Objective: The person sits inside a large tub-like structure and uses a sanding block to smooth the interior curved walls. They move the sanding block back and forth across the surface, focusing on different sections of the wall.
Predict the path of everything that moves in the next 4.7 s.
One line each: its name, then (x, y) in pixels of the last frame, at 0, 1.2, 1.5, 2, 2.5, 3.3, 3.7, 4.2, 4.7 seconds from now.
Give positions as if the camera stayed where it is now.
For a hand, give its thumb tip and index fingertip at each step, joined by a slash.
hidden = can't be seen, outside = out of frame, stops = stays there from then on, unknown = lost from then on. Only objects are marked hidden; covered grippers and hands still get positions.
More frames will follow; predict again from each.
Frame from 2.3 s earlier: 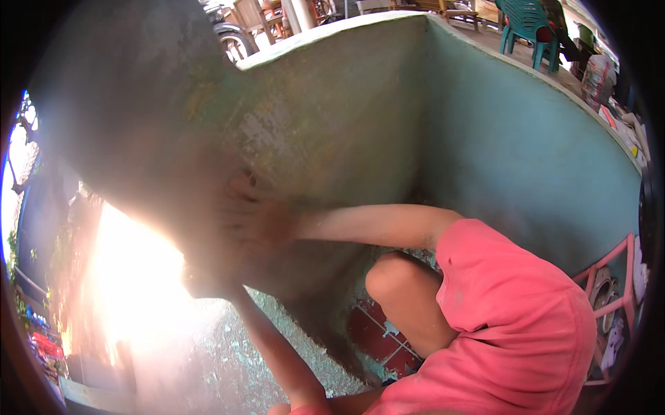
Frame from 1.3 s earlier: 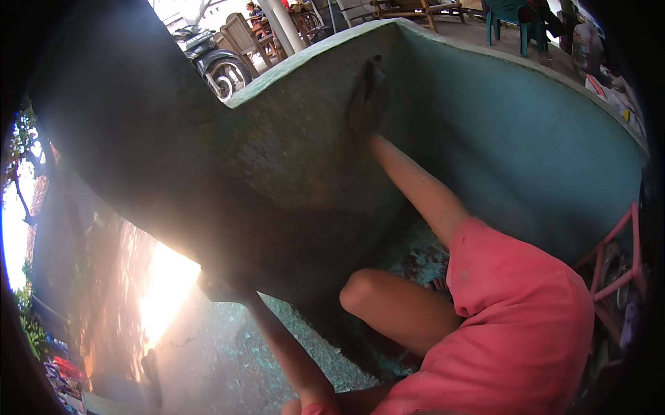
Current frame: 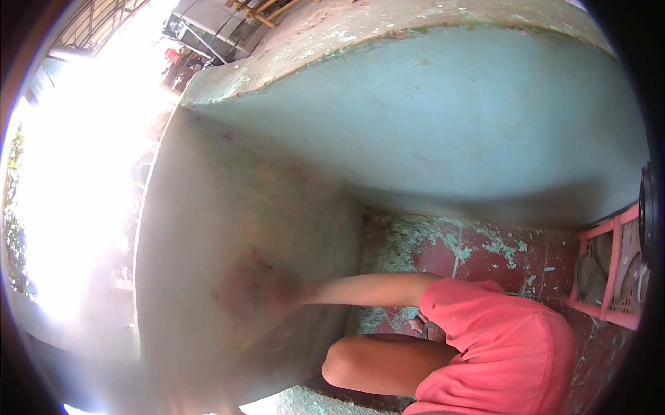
folded sheet of sandpaper: (244, 285) (168, 348) outside (171, 393) (200, 233) (218, 330) (159, 298) (144, 270) (252, 260)
left hand: (204, 383)/(203, 384) (224, 398)/(235, 391) (224, 399)/(235, 390) (224, 402)/(234, 395) (229, 391)/(229, 388) (235, 389)/(233, 397) (233, 388)/(234, 393) (233, 391)/(234, 393) (238, 382)/(232, 398)
right hand: (251, 302)/(228, 285) (183, 357)/(159, 345) (206, 411)/outside (192, 396)/(171, 398) (207, 251)/(187, 231) (228, 328)/(212, 325) (181, 300)/(160, 289) (168, 291)/(153, 270) (263, 286)/(259, 260)

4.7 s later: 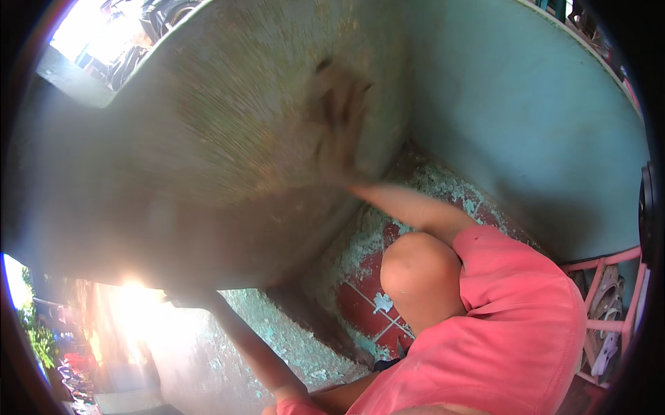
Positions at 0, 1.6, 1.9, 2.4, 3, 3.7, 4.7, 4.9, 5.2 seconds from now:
folded sheet of sandpaper: (332, 91) (328, 188) (330, 185) (325, 104) (205, 233) (360, 299) (358, 281) stops
metal scraper with wooden handle: hidden (214, 304) (216, 306) (214, 304) (249, 326) (262, 307) (272, 265) (273, 266) (267, 269)
left hand: (186, 253)/(169, 273) (184, 286)/(195, 282) (178, 286)/(192, 287) (188, 288)/(200, 286) (223, 319)/(233, 323) (244, 300)/(265, 288) (252, 273)/(278, 272) (251, 272)/(276, 274) (244, 271)/(270, 271)
right hand: (323, 125)/(338, 96) (311, 205)/(331, 168) (316, 204)/(323, 169) (306, 134)/(299, 99) (266, 244)/(235, 254) (363, 292)/(344, 284) (286, 281)/(294, 290) (290, 284)/(298, 295) (279, 285)/(289, 298)

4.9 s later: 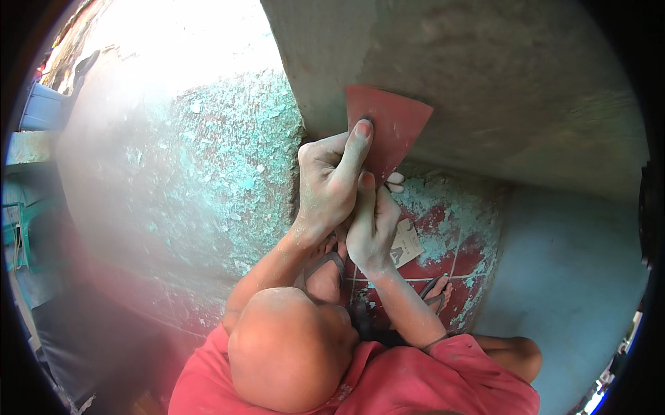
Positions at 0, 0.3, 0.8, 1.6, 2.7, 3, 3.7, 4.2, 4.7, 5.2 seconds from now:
metal scraper with wooden handle: (381, 143) (381, 143) (385, 143) (404, 112) (397, 141) (471, 41) outside hidden outside (546, 64)
left hand: (365, 123)/(377, 159) (369, 115)/(382, 152) (372, 115)/(388, 156) (379, 70)/(382, 129) (373, 91)/(376, 157) outside/(431, 75) unknown
right hand: (363, 181)/(349, 196) (361, 175)/(344, 194) (369, 173)/(351, 190) (370, 138)/(337, 149) (374, 180)/(349, 228) (421, 100)/(374, 193) (452, 58)/(382, 197) (551, 1)/(444, 233) (375, 39)/(299, 187) (537, 141)/(468, 254)

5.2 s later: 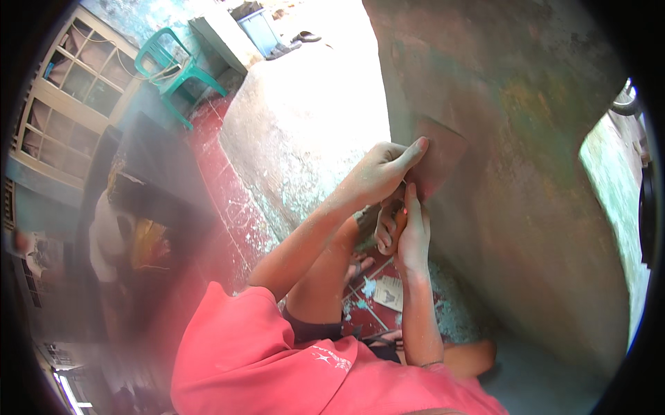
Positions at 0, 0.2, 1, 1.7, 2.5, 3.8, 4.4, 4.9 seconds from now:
metal scraper with wooden handle: (428, 171) (439, 180) (419, 156) (416, 110) (399, 98) (411, 175) (418, 161) (410, 174)
left hand: (423, 142)/(419, 179) (424, 160)/(430, 186) (406, 128)/(417, 164) (403, 74)/(416, 117) (397, 62)/(406, 103) (411, 146)/(410, 175) (414, 130)/(407, 164) (412, 142)/(405, 173)
right hand: (412, 184)/(389, 206) (421, 196)/(399, 217) (403, 180)/(380, 196) (395, 139)/(363, 163) (389, 118)/(355, 147) (398, 182)/(375, 206) (405, 172)/(384, 195) (397, 180)/(375, 197)

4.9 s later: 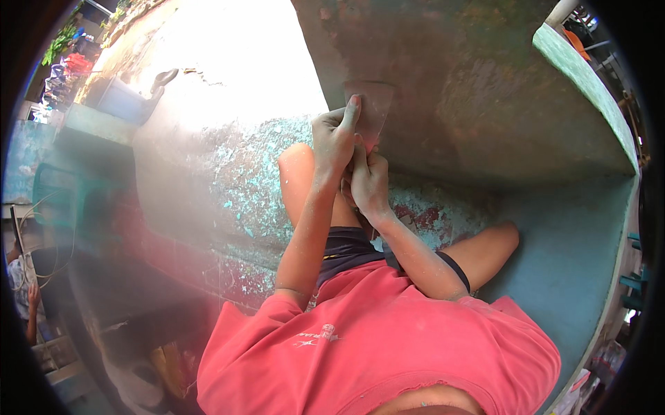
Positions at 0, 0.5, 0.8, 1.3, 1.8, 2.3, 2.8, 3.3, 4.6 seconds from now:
metal scraper with wooden handle: (368, 124) (373, 116) (366, 97) (364, 71) (356, 59) (383, 132) (374, 149) stops
left hand: (354, 95)/(362, 127) (354, 88)/(360, 124) (348, 69)/(357, 107) (341, 48)/(352, 87) (331, 35)/(343, 78) (371, 121)/(374, 148) (363, 138)/(376, 162) (366, 137)/(375, 158) (363, 132)/(368, 152)
right hand: (359, 137)/(349, 165) (365, 131)/(357, 163) (358, 112)/(350, 150) (354, 96)/(338, 122) (351, 87)/(341, 125) (382, 148)/(369, 169) (367, 159)/(366, 157) (375, 148)/(365, 158) (371, 147)/(360, 156)

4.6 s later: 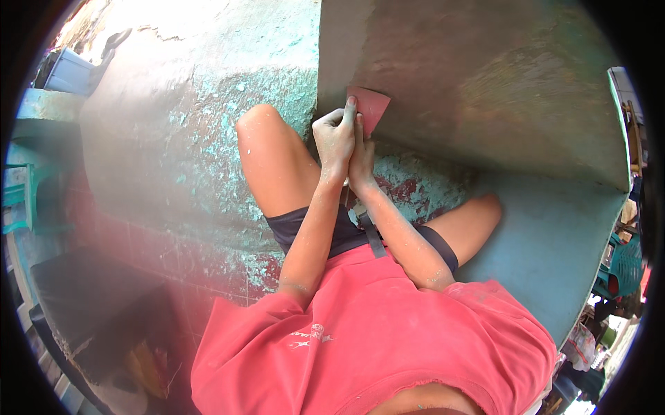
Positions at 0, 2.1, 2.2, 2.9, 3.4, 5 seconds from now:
metal scraper with wooden handle: (367, 114) hidden hidden (346, 164) (388, 99) (401, 36)
left hand: (355, 95)/(356, 119) (394, 55)/(399, 69) (377, 36)/(384, 51) (354, 147)/(373, 141) (380, 92)/(398, 114) (372, 4)/(387, 57)
right hand: (359, 113)/(342, 122) outside unknown

